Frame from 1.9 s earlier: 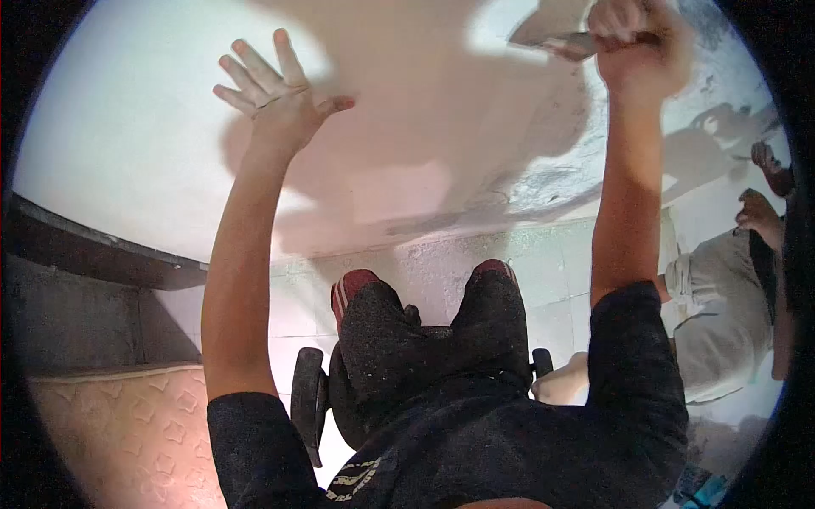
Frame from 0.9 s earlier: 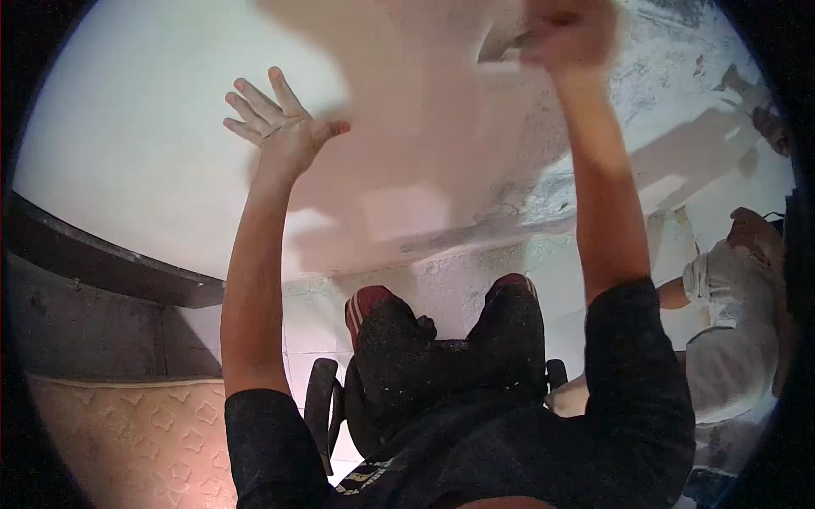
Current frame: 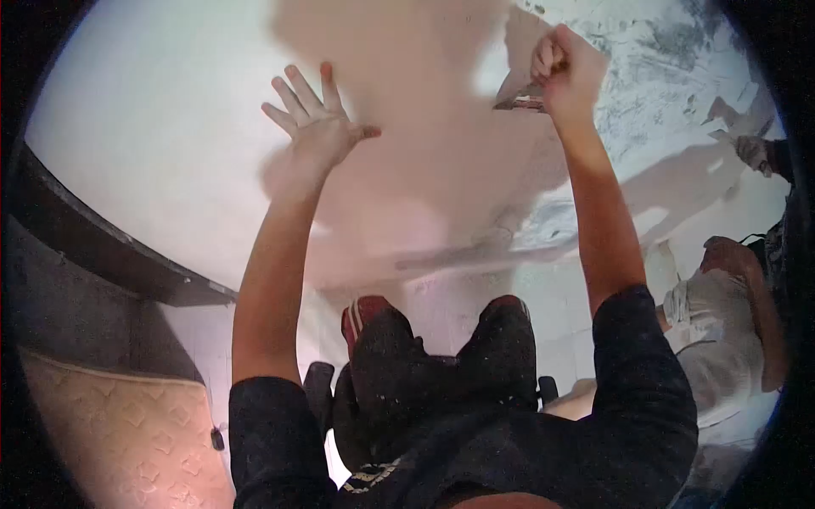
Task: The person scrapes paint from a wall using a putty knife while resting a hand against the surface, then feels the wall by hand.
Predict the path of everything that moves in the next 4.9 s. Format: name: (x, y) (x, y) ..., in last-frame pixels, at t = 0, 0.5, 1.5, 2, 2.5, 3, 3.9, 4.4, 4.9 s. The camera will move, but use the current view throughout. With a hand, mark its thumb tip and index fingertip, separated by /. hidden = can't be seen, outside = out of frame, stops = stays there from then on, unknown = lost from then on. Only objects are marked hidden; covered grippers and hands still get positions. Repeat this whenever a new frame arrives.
putty knife with wooden handle: (527, 93) (538, 68) (543, 63) (542, 48) (547, 48) (555, 39) (519, 70) (534, 60) (532, 46)
right hand: (563, 42)/(563, 65) (595, 11)/(581, 49) (628, 12)/(596, 45) (622, 4)/(606, 36) outside/(563, 18) outside/(582, 17) (557, 31)/(552, 50) (591, 43)/(583, 68) (575, 2)/(570, 43)

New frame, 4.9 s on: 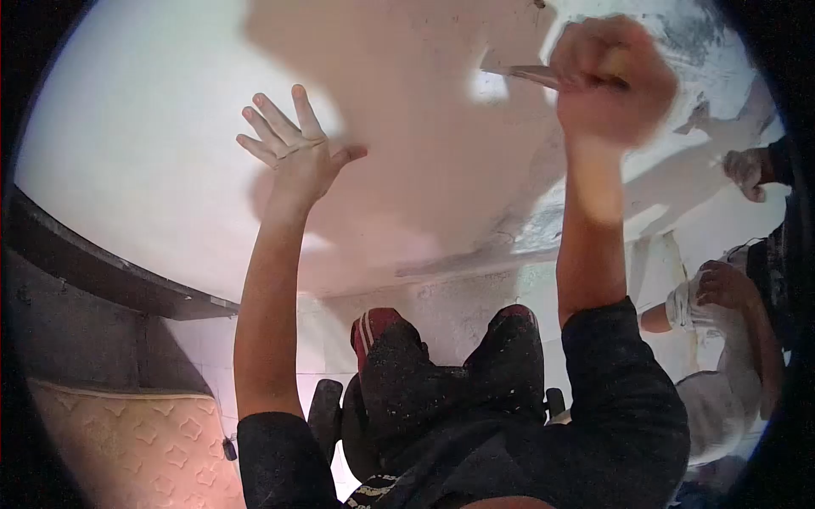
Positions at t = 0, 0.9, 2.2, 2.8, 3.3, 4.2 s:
putty knife with wooden handle: (550, 76) (507, 85) (498, 69) (562, 66) (528, 104) (480, 82)
left hand: (363, 146)/(285, 92) (364, 146)/(289, 88) (360, 148)/(287, 82) (362, 154)/(291, 91) (361, 163)/(295, 102) (368, 159)/(303, 98)
right hand: (610, 18)/(600, 73) (550, 2)/(554, 47) (547, 17)/(554, 60) (643, 18)/(627, 69) (569, 65)/(554, 104) (517, 15)/(515, 44)

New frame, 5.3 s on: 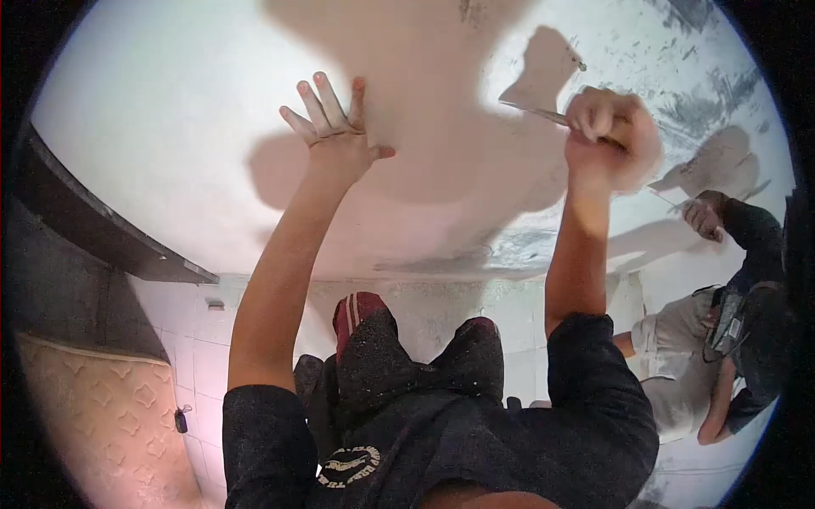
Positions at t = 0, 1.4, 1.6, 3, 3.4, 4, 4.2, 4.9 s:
putty knife with wooden handle: (560, 120) (527, 113) (524, 115) (511, 121) (475, 136) (530, 116) (511, 118) (489, 128)
right hand: (642, 116)/(612, 142) (603, 84)/(570, 114) (598, 83)/(573, 113) (573, 109)/(551, 122) (538, 115)/(527, 140) (619, 106)/(580, 129) (587, 96)/(555, 120) (543, 96)/(531, 119)

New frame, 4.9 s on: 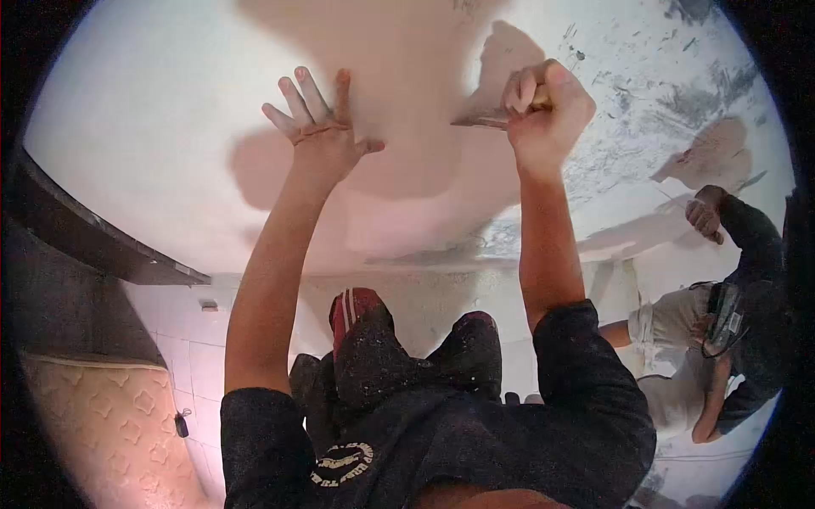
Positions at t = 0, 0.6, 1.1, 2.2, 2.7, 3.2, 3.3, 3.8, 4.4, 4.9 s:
putty knife with wooden handle: (500, 118) (542, 111) (551, 116) (540, 119) (546, 111) (560, 111) (585, 115) (584, 122) (563, 120) (573, 124)
right hand: (559, 86)/(545, 110) (639, 111)/(601, 139) (627, 119)/(593, 143) (611, 106)/(577, 126) (624, 100)/(590, 124) (635, 104)/(607, 125) (658, 128)/(621, 143) (637, 120)/(607, 142) (629, 112)/(609, 133) (648, 128)/(618, 150)

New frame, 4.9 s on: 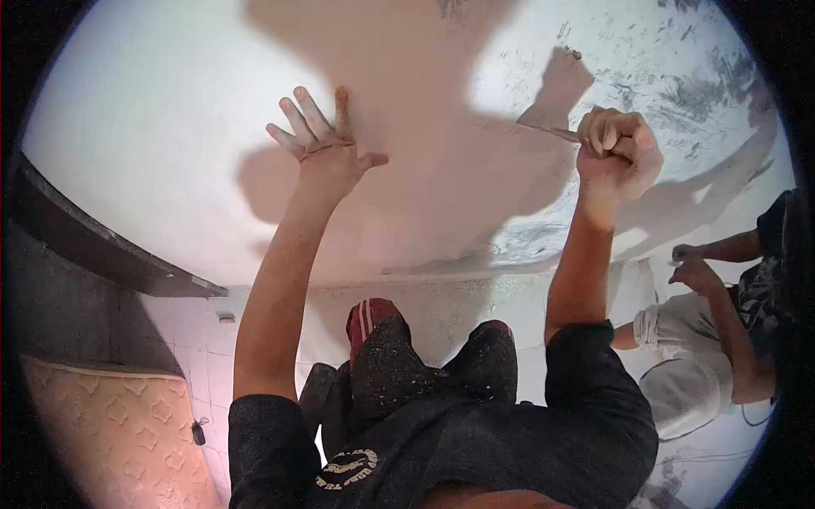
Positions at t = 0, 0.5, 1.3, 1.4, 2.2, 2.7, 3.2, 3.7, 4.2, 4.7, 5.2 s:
putty knife with wooden handle: (572, 136) (569, 142) (600, 153) (562, 149) (473, 349) (474, 354) (470, 340) (463, 340) (472, 354) (470, 353) (452, 329)
left hand: (387, 157)/(339, 87) (387, 157)/(332, 92) (385, 159)/(333, 91) (387, 157)/(336, 89) (424, 233)/(394, 189) (475, 360)/(477, 345) (473, 341)/(475, 331) (469, 341)/(465, 344) (472, 343)/(469, 347) (469, 341)/(470, 343) (453, 325)/(454, 319)
right hand: (650, 136)/(620, 161) (645, 137)/(613, 156) (644, 145)/(613, 164) (638, 135)/(606, 155) (463, 331)/(473, 347) (468, 351)/(471, 340) (514, 365)/(521, 379) (507, 353)/(513, 367) (508, 355)/(513, 366) (517, 352)/(523, 353) (539, 406)/(533, 420)

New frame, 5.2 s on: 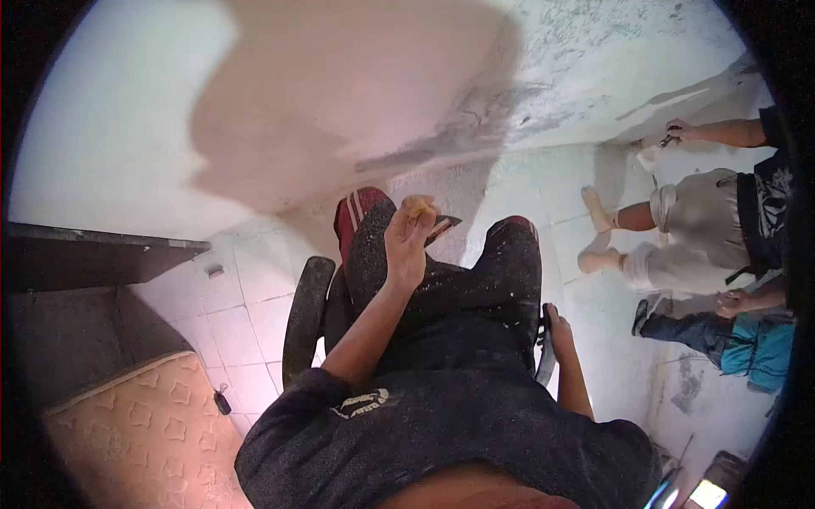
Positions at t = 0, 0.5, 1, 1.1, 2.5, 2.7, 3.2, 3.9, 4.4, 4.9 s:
putty knife with wooden handle: (430, 216) (390, 214) (341, 262) (339, 274) (237, 293) (235, 290) (233, 291) (260, 238) (279, 206) (251, 214)
left hand: (430, 211)/(431, 204) (392, 211)/(393, 207) (330, 259)/(331, 250) (331, 271)/(332, 263) (234, 285)/(230, 280) (229, 282)/(226, 280) (217, 282)/(217, 282) (251, 209)/(257, 201) (287, 181)/(285, 183) (267, 181)/(266, 186)
right hand: (550, 305)/(545, 323) (550, 307)/(549, 292) (519, 256)/(528, 265) (519, 255)/(529, 262) (531, 256)/(535, 273) (532, 256)/(534, 272) (541, 264)/(540, 278) (566, 291)/(563, 304) (578, 316)/(573, 325) (583, 329)/(572, 337)

